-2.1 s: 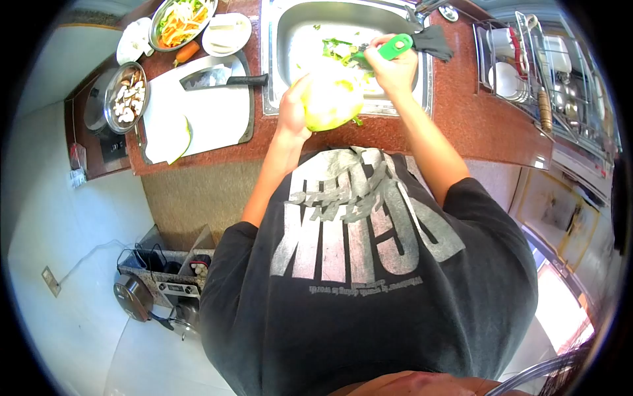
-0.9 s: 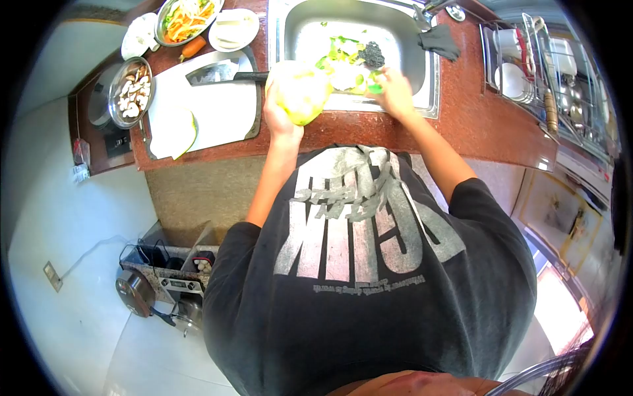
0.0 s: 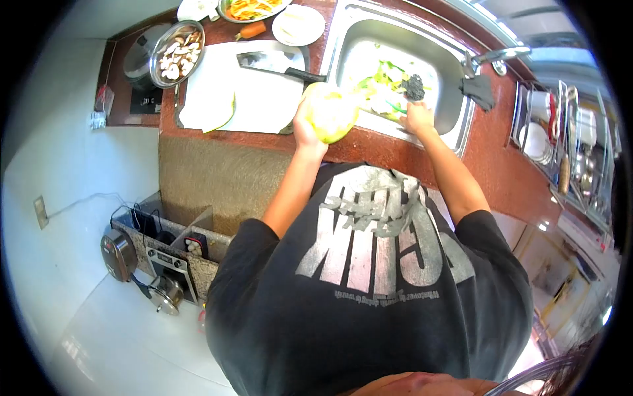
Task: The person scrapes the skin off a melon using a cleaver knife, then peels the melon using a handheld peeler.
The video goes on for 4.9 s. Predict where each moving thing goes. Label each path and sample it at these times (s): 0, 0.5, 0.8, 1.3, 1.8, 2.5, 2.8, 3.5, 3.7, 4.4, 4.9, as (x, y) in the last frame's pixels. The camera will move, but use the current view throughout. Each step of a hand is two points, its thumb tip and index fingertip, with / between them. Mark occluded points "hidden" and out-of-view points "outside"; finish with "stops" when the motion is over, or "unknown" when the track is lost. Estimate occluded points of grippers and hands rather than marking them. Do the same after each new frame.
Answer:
peeled pale green melon piece: (330, 113) (296, 124) (302, 120) (348, 129) (342, 138) (339, 86) (352, 93) (369, 97) (370, 96) (380, 129) (380, 99)
steel cleaver with black handle: (272, 63) (268, 63) (338, 44) (388, 84) (382, 98) (377, 125) (384, 137) (386, 138) (387, 124) (390, 105) (401, 134)
left hand: (306, 97)/(319, 88) (270, 124)/(276, 104) (264, 121)/(278, 93) (293, 76)/(340, 77) (320, 138)/(341, 97) (298, 131)/(326, 85) (305, 146)/(336, 108) (342, 116)/(358, 89) (356, 109)/(365, 84) (385, 134)/(376, 92) (362, 112)/(367, 92)
right hand: (404, 115)/(409, 108) (298, 82)/(283, 67) (353, 67)/(353, 60) (445, 102)/(456, 105) (454, 119)/(456, 105) (440, 138)/(427, 103) (439, 150)/(425, 116) (435, 160)/(421, 122) (438, 151)/(418, 111) (436, 130)/(419, 94) (446, 147)/(430, 114)

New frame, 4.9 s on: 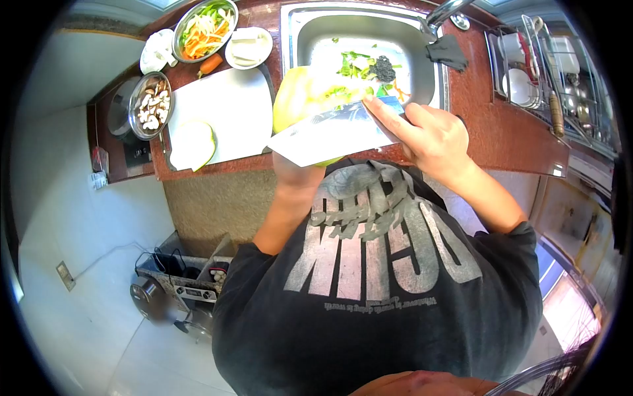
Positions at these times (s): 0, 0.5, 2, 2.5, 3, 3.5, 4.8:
peeled pale green melon piece: (318, 101) (319, 103) (324, 130) (337, 158) (340, 139) (323, 126) (311, 108)
steel cleaver with black handle: (338, 132) (337, 138) (360, 169) (384, 186) (477, 141) (370, 44) (330, 122)
left hand: (302, 120)/(306, 98) (314, 125)/(315, 98) (308, 144)/(335, 98) (322, 155)/(365, 128) (313, 144)/(350, 110) (302, 130)/(327, 97) (326, 131)/(306, 111)
right hand: (404, 126)/(370, 99) (403, 129)/(375, 99) (408, 112)/(369, 110) (423, 124)/(377, 137) (463, 54)/(469, 44) (402, 70)/(393, 55) (380, 127)/(361, 99)

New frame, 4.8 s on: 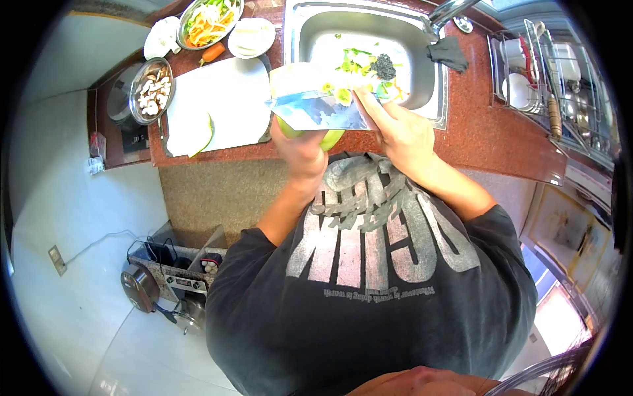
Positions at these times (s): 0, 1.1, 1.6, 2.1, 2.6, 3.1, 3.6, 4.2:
peeled pale green melon piece: (309, 95) (330, 113) (332, 99) (337, 98) (339, 93) (332, 96) (320, 91) (307, 85)
steel cleaver with black handle: (326, 110) (367, 163) (408, 49) (420, 49) (410, 55) (398, 59) (388, 61) (390, 39)
left hand: (322, 118)/(304, 97) (320, 124)/(337, 79) (331, 120)/(332, 74) (346, 116)/(345, 70) (357, 109)/(341, 83) (358, 104)/(339, 86) (358, 105)/(349, 88) (329, 93)/(309, 82)
right hand: (377, 118)/(359, 88) (414, 115)/(383, 106) (385, 88)/(381, 92) (386, 88)/(382, 87) (386, 79)/(382, 93) (380, 77)/(375, 86) (366, 83)/(364, 96) (387, 45)/(383, 57)

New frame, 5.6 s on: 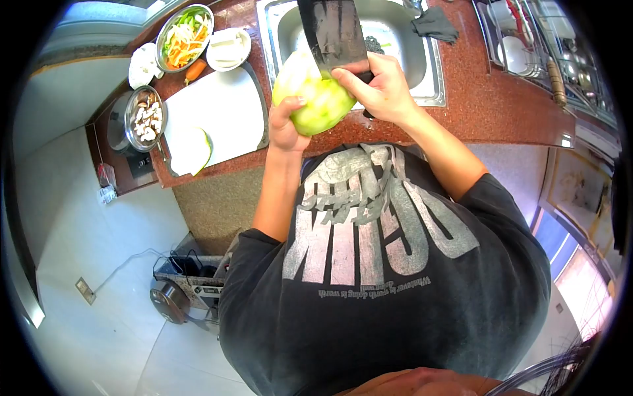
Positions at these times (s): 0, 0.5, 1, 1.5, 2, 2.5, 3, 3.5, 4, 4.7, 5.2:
peeled pale green melon piece: (314, 94) (315, 95) (307, 84) (289, 90) (280, 94) (286, 94) (363, 33) (365, 31) (311, 52) (321, 53) (312, 48)
steel cleaver with black handle: (334, 36) (332, 36) (345, 40) (344, 37) (375, 8) (363, 8) (400, 39) (412, 52) (346, 20) (357, 51) (356, 64)
chrome faucet handle: hidden hidden (421, 3) (421, 3) (421, 3) outside (413, 3) stops
left hand: (300, 100)/(305, 65) (305, 99)/(311, 66) (319, 91)/(305, 75) (291, 92)/(279, 76) (281, 98)/(270, 82) (281, 89)/(278, 79) (372, 20)/(366, 23) (355, 3)/(371, 15) (281, 55)/(303, 42) (288, 49)/(315, 37) (268, 46)/(300, 26)
right hand: (336, 73)/(342, 71) (337, 74)/(341, 74) (337, 64)/(336, 71) (357, 49)/(356, 45) (390, 22)/(395, 19) (377, 6)/(379, 2) (418, 54)/(416, 43) (423, 79)/(423, 69) (370, 24)/(360, 16) (400, 76)/(388, 57) (416, 85)/(392, 58)

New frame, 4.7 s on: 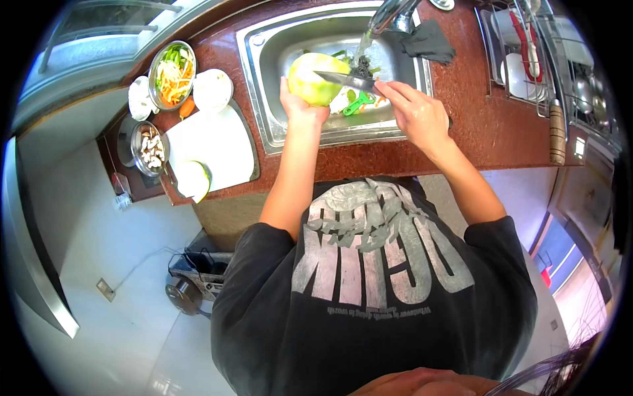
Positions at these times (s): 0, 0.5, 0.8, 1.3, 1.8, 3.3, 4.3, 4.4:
peeled pale green melon piece: (316, 79) (307, 82) (309, 87) (326, 102) (324, 101) (299, 98) (273, 111) (274, 110)
steel cleaver with black handle: (351, 81) (351, 100) (396, 61) (375, 64) (376, 68) (375, 80) (336, 89) (335, 89)
left hand: (284, 78)/(310, 63) (264, 84)/(293, 59) (259, 86)/(289, 61) (278, 89)/(314, 69) (277, 87)/(314, 66) (248, 114)/(275, 75) (259, 135)/(252, 101) (263, 133)/(251, 101)
right hand: (395, 103)/(383, 86) (410, 115)/(385, 94) (397, 98)/(393, 85) (364, 92)/(368, 82) (367, 98)/(370, 89) (359, 94)/(364, 96) (315, 99)/(319, 103) (314, 98)/(318, 102)

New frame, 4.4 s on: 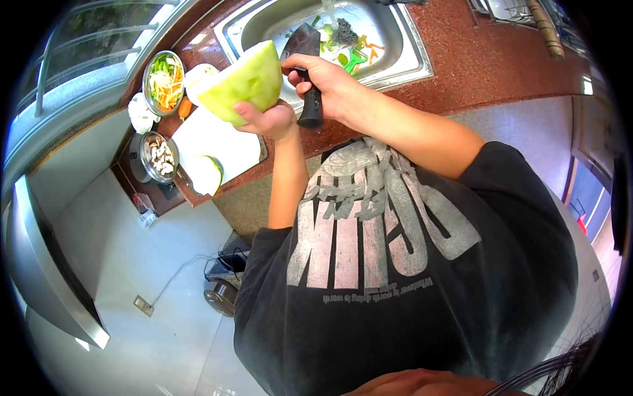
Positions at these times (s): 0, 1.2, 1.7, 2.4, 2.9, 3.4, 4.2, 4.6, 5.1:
peeled pale green melon piece: (242, 84) (249, 78) (250, 75) (257, 75) (257, 72) (265, 74) (306, 42) (317, 28) (339, 16)
steel cleaver with black handle: (302, 49) (281, 30) (276, 27) (283, 22) (280, 25) (261, 48) (332, 10) (337, 8) (353, 32)
left hand: (231, 106)/(222, 83) (220, 93)/(226, 71) (223, 92)/(230, 69) (227, 90)/(240, 63) (225, 87)/(236, 60) (231, 89)/(242, 60) (273, 39)/(291, 25) (283, 20)/(305, 13) (353, 12)/(326, 16)
right hand: (283, 63)/(289, 66) (294, 61)/(296, 52) (288, 56)/(294, 52) (289, 54)/(294, 48) (291, 56)/(297, 49) (305, 54)/(299, 51) (326, 29)/(350, 18) (333, 15)/(346, 15) (379, 44)/(377, 43)

